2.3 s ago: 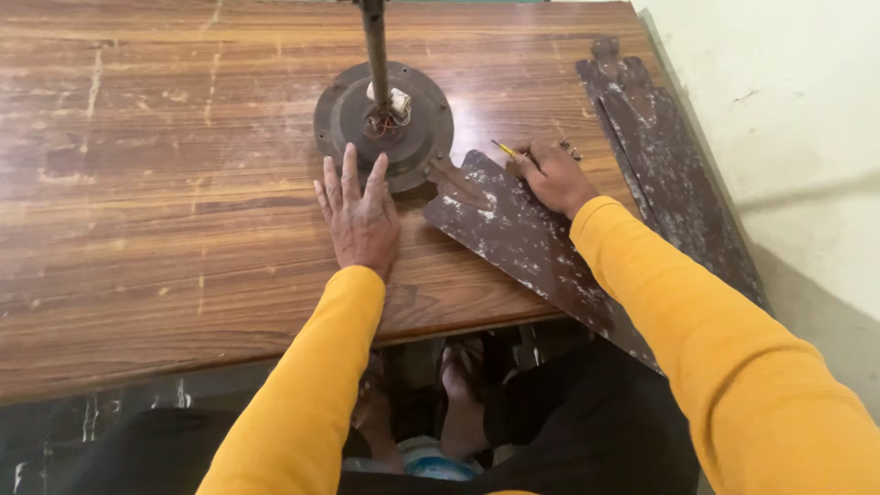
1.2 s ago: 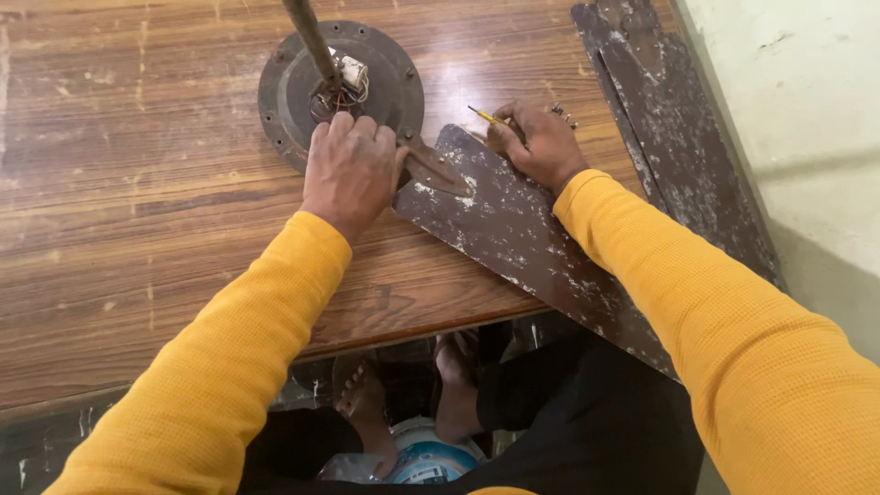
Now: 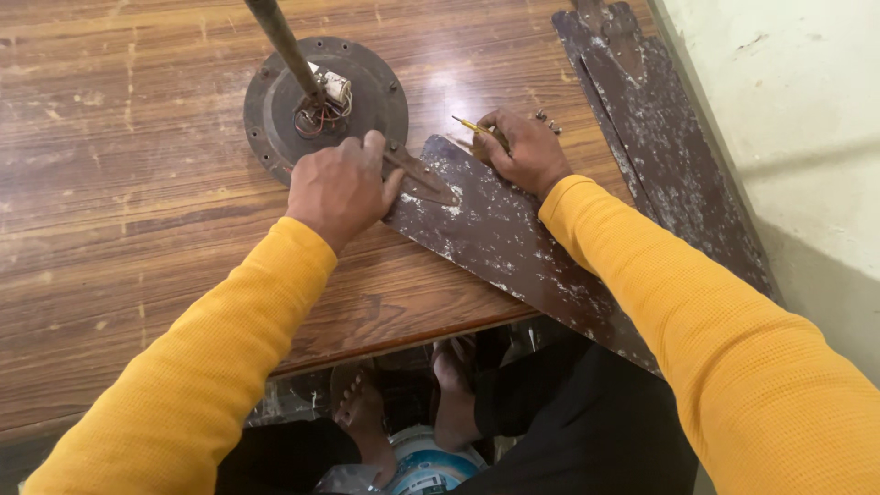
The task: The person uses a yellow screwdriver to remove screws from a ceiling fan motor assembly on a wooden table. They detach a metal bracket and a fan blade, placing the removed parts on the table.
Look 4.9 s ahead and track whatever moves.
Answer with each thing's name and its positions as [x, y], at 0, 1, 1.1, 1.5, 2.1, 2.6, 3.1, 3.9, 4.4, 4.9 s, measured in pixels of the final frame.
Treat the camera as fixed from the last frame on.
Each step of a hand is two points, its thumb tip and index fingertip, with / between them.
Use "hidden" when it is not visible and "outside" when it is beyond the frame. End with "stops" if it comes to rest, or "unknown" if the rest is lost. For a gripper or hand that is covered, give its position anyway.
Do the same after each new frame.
yellow screwdriver: [476, 128] [474, 129] [474, 129] [476, 128] [476, 128] hidden hidden [457, 127] [461, 114] [472, 126]
brown paint-flecked fan blade: [514, 247] [509, 248] [509, 247] [511, 247] [509, 246] [505, 258] [506, 273] [506, 262] [505, 248] [505, 255]
left hand: [396, 172]/[367, 159] [394, 155]/[367, 183] [397, 158]/[364, 164] [371, 168]/[371, 164] [396, 146]/[372, 161] [528, 85]/[535, 81] [543, 104]/[540, 95] [568, 75]/[575, 66] [385, 150]/[389, 136] [390, 146]/[381, 145]
right hand: [482, 135]/[482, 132] [481, 137]/[481, 133] [481, 137]/[481, 135] [483, 136]/[483, 136] [481, 135]/[481, 133] [480, 149]/[486, 137] [476, 153]/[485, 134] [472, 146]/[475, 126] [469, 119]/[478, 136] [460, 131]/[476, 151]

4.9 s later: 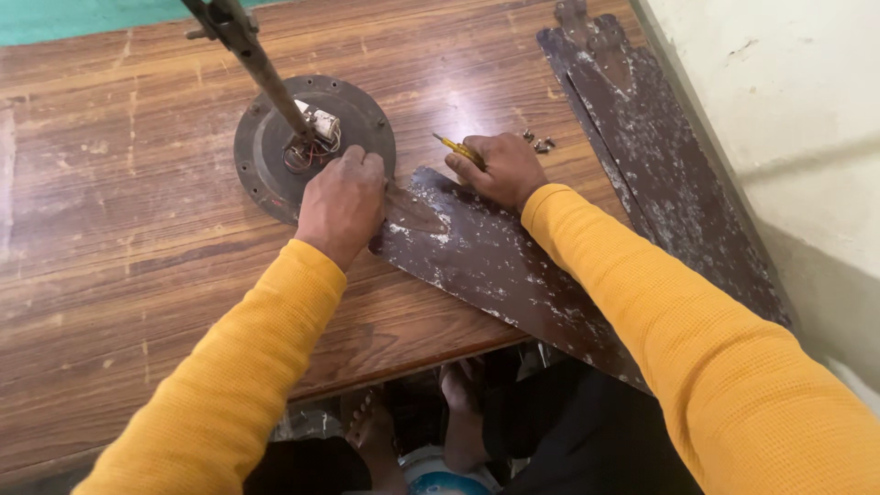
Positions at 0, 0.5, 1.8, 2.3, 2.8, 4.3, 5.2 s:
yellow screwdriver: [461, 150] [459, 150] [460, 153] [451, 154] [448, 156] stops
left hand: [379, 178]/[371, 178] [371, 187]/[371, 177] [392, 180]/[375, 178] [382, 183]/[377, 176] [378, 186]/[362, 193] [385, 181]/[372, 180] [382, 179]/[369, 188]
right hand: [448, 156]/[467, 173] [448, 159]/[469, 166] [433, 177]/[475, 180] [422, 188]/[460, 187] [419, 190]/[457, 191] stops

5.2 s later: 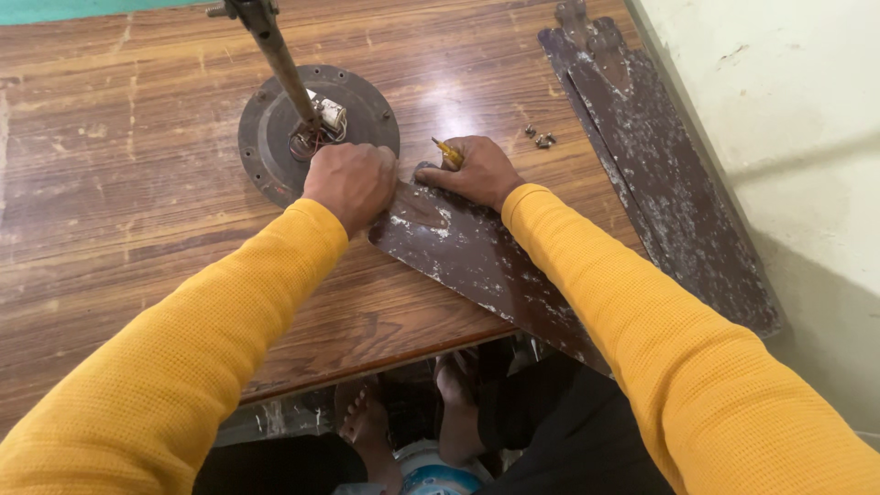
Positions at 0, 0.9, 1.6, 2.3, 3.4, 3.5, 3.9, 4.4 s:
yellow screwdriver: [448, 153] [447, 152] [446, 153] hidden [438, 155] [440, 153] [455, 161] [561, 202]
brown paint-flecked fan blade: [487, 265] [485, 265] [485, 265] [500, 270] [485, 264] [489, 270] [504, 285] [524, 268]
left hand: [383, 166]/[370, 175] [382, 163]/[370, 175] [390, 163]/[374, 164] [544, 124]/[552, 120] [352, 199]/[327, 170] [336, 207]/[306, 172] [354, 215]/[328, 183] [353, 219]/[329, 187]
right hand: [420, 178]/[454, 183] [419, 177]/[455, 179] [418, 178]/[455, 180] [429, 176]/[433, 148] [415, 173]/[431, 148] [417, 175]/[439, 158] [433, 179]/[470, 186] [536, 205]/[560, 232]

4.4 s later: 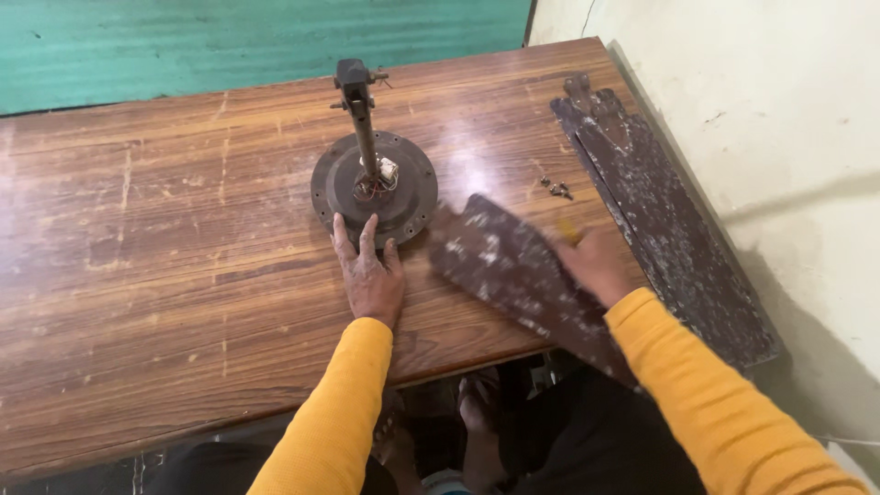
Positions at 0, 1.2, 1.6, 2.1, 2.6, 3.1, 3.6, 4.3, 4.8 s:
yellow screwdriver: [569, 231] [513, 172] [406, 202] [408, 210] [423, 230] [439, 203] [420, 200] [403, 206] [414, 209]
brown paint-flecked fan blade: [539, 286] [657, 200] stops
ceiling fan motor with downrod: [374, 190] [378, 185] [370, 186] [377, 189] [390, 207] [393, 203] [392, 189] stops
white cylindrical capacitor: [386, 169] [386, 181] [378, 182] [381, 190] [392, 215] [393, 210] [380, 194] stops
left hand: [393, 243]/[376, 217] [330, 168]/[344, 141] [324, 175]/[299, 151] [364, 213]/[348, 191] [395, 238]/[370, 211] [378, 231]/[375, 201] [373, 211]/[367, 188] [408, 210]/[364, 182] [405, 214]/[362, 186]
right hand: [548, 233]/[570, 258] [484, 176]/[505, 177] [392, 194]/[404, 190] [400, 198]/[404, 194] [409, 227]/[428, 222] [438, 213]/[447, 218] [428, 209]/[421, 194] [431, 223]/[407, 207] [418, 218]/[415, 201]

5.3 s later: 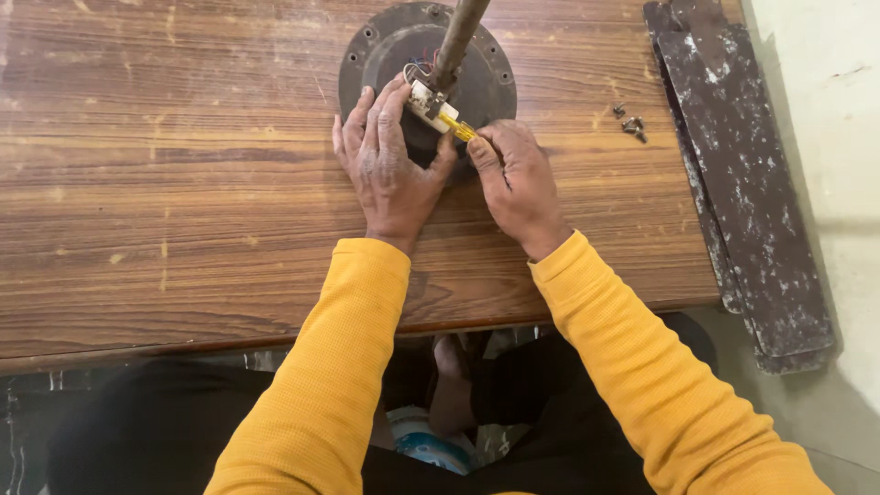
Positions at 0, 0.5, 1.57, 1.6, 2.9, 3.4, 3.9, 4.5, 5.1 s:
yellow screwdriver: [463, 132] [460, 131] [481, 123] [485, 120] [529, 112] [531, 112] [528, 112] [527, 112] [525, 100]
ceiling fan motor with downrod: [428, 94] [426, 95] [430, 95] [429, 94] [453, 100] [457, 105] [455, 115] [459, 126] [474, 110]
white cylindrical capacitor: [433, 107] [426, 109] [403, 105] [402, 104] [434, 126] [434, 126] [434, 126] [434, 126] hidden
left hand: [450, 133]/[405, 83] [448, 131]/[399, 82] [412, 131]/[384, 86] [412, 131]/[384, 87] outside outside outside outside outside
right hand: [472, 145]/[477, 143] [452, 141]/[458, 118] [482, 132]/[487, 122] [485, 133]/[491, 122] [531, 126]/[527, 134] [532, 124]/[526, 130] [527, 125]/[523, 132] [531, 124]/[522, 132] [533, 119]/[520, 129]

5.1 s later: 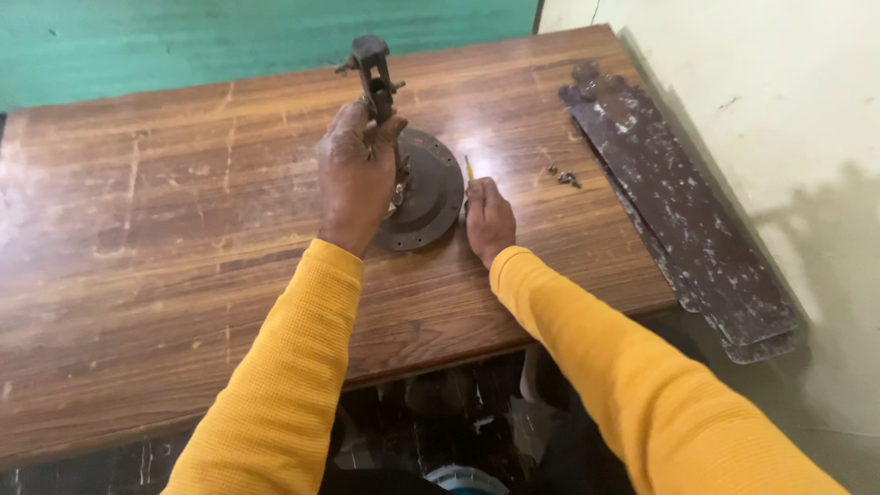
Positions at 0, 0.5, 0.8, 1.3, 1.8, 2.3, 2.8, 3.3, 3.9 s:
yellow screwdriver: [469, 172] [462, 40] [423, 36] [415, 61] [425, 68] [442, 50] [470, 25] [472, 22] [481, 19]
ceiling fan motor with downrod: [403, 190] [392, 166] stops
left hand: [400, 119]/[390, 102] [390, 103]/[355, 60] [391, 108]/[362, 62] [388, 106]/[360, 58] [397, 105]/[372, 51] [406, 106]/[373, 48] stops
right hand: [477, 185]/[474, 193] [443, 53]/[429, 77] [405, 42]/[393, 58] [390, 72]/[391, 78] [400, 76]/[403, 88] [419, 53]/[416, 51] [446, 36]/[440, 31] [453, 34]/[441, 41] [459, 32]/[447, 41]

